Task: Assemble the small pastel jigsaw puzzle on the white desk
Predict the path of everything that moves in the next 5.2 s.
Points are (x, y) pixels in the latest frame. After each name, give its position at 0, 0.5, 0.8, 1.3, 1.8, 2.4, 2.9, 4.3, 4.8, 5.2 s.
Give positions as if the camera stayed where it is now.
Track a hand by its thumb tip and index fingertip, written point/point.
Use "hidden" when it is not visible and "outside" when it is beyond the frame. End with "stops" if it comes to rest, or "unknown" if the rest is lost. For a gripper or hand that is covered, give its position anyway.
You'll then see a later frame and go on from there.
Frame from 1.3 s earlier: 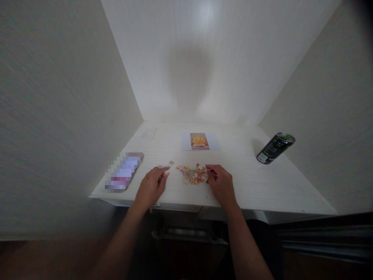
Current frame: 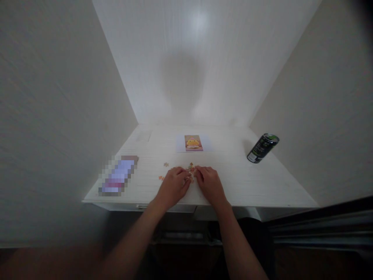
pile of pastel puzzle pieces: (190, 172) (192, 176) (192, 176) (184, 173) (189, 173) (190, 173) (193, 176) (186, 174) (180, 174) (184, 174)
left hand: (189, 180)/(192, 177) (194, 172)/(192, 172) (184, 168)/(184, 168) (177, 179)/(179, 177) (189, 181)/(191, 176) (181, 174)/(184, 172) (182, 172)/(184, 167) (173, 165)/(176, 161) (168, 166)/(168, 163) (179, 173)/(181, 172)
right hand: (197, 173)/(193, 169) (198, 172)/(195, 169) (198, 173)/(193, 170) (189, 181)/(188, 175) (193, 179)/(190, 172) (198, 174)/(198, 167) (206, 170)/(203, 164) (192, 177)/(195, 166) (194, 175)/(191, 172) (187, 181)/(188, 169)

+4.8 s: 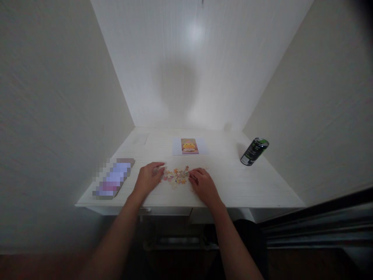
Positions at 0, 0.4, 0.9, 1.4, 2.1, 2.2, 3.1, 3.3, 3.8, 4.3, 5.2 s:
pile of pastel puzzle pieces: (177, 177) (181, 176) (182, 175) (187, 176) (183, 177) stops
left hand: (165, 168)/(165, 165) (175, 176)/(178, 174) (172, 175)/(174, 169) (174, 174)/(177, 172) (164, 175)/(163, 169) (165, 175)/(164, 170) (169, 178)/(171, 174) (170, 179)/(171, 175) (170, 179)/(170, 176) (171, 179)/(170, 174) (171, 178)/(170, 172)
right hand: (191, 177)/(188, 175) (184, 183)/(185, 172) (193, 176)/(189, 173) (202, 170)/(200, 167) (181, 175)/(177, 174) (181, 174)/(176, 174) (171, 176)/(171, 174) (171, 176)/(170, 174) (173, 176)/(170, 174) (172, 179)/(170, 172) (177, 172)/(175, 170)

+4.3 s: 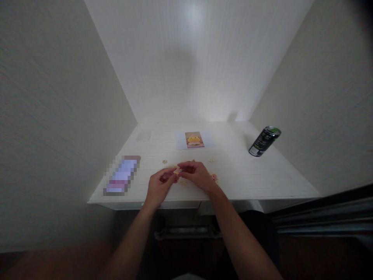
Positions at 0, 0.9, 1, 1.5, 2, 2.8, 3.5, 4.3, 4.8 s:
pastel puzzle piece: (177, 170) (179, 169) (178, 170) (177, 171) (177, 174) (179, 176) (190, 181) stops
left hand: (178, 175)/(177, 169) (178, 173)/(177, 167) (178, 173)/(176, 167) (178, 176)/(173, 170) (178, 177)/(173, 172) (181, 179)/(177, 176) (187, 183)/(187, 179) (194, 197)/(193, 190) (187, 197)/(187, 191)
right hand: (179, 174)/(176, 167) (184, 167)/(182, 165) (184, 167)/(182, 164) (184, 168)/(180, 166) (184, 168)/(180, 167) (200, 158)/(197, 155) (233, 178)/(230, 176) (218, 176)/(215, 174) (215, 177)/(213, 173)

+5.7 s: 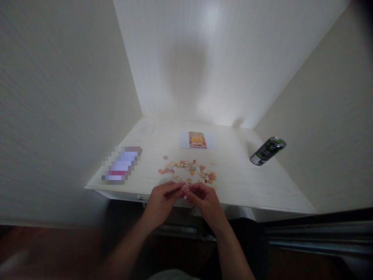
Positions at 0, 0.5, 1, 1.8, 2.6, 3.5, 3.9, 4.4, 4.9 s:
pink puzzle piece: (184, 187) (184, 189) (185, 187) (171, 181) (169, 179) (168, 181) (168, 181) (168, 181) (164, 182)
left hand: (185, 192)/(189, 184) (185, 193)/(189, 186) (185, 192)/(188, 187) (172, 179)/(174, 175) (167, 176)/(171, 177) (165, 172)/(168, 169) (168, 173)/(172, 173) (162, 175)/(166, 175) (161, 186)/(165, 185)
right hand: (186, 193)/(186, 192) (185, 192)/(185, 193) (185, 190)/(184, 193) (184, 183)/(180, 182) (172, 185)/(169, 183) (178, 181)/(172, 179) (172, 184)/(171, 183) (170, 184)/(170, 182) (169, 186)/(167, 183)

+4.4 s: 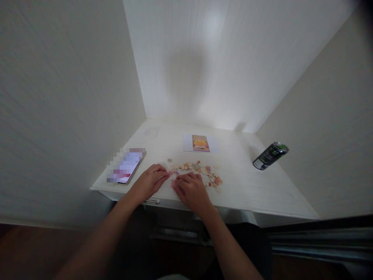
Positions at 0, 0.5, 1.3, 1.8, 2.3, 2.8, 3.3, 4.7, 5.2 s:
left hand: (168, 177)/(171, 177) (166, 188)/(170, 187) (167, 188)/(170, 188) (167, 189)/(171, 186) (168, 195)/(171, 187) (169, 196)/(172, 187) (165, 188)/(168, 179) (192, 191)/(197, 185) (199, 181)/(203, 179)
right hand: (175, 187)/(175, 185) (174, 188)/(172, 185) (173, 188)/(170, 187) (173, 189)/(170, 187) (173, 189)/(171, 188) (173, 189)/(171, 188) (174, 188)/(172, 186) (218, 192)/(214, 190) (217, 175)/(213, 172)

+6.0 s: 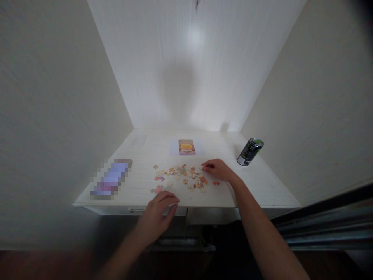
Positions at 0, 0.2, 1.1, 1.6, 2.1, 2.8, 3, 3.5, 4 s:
orange-pink puzzle piece: (203, 166) (207, 166) (212, 164) (216, 165) (213, 169) (207, 168) hidden hidden hidden
left hand: (176, 205)/(181, 203) (180, 210)/(186, 210) (153, 254)/(161, 252) (129, 243)/(133, 237) (125, 245)/(132, 240) (127, 242)/(132, 238) (128, 241)/(133, 238) (107, 190)/(109, 183) (108, 172)/(114, 167)
right hand: (204, 168)/(201, 168) (209, 167)/(206, 167) (215, 166)/(211, 165) (217, 167)/(216, 167) (212, 168)/(214, 169) (209, 166)/(207, 168) (203, 166)/(201, 165) (201, 163)/(199, 165) (200, 170)/(198, 172)

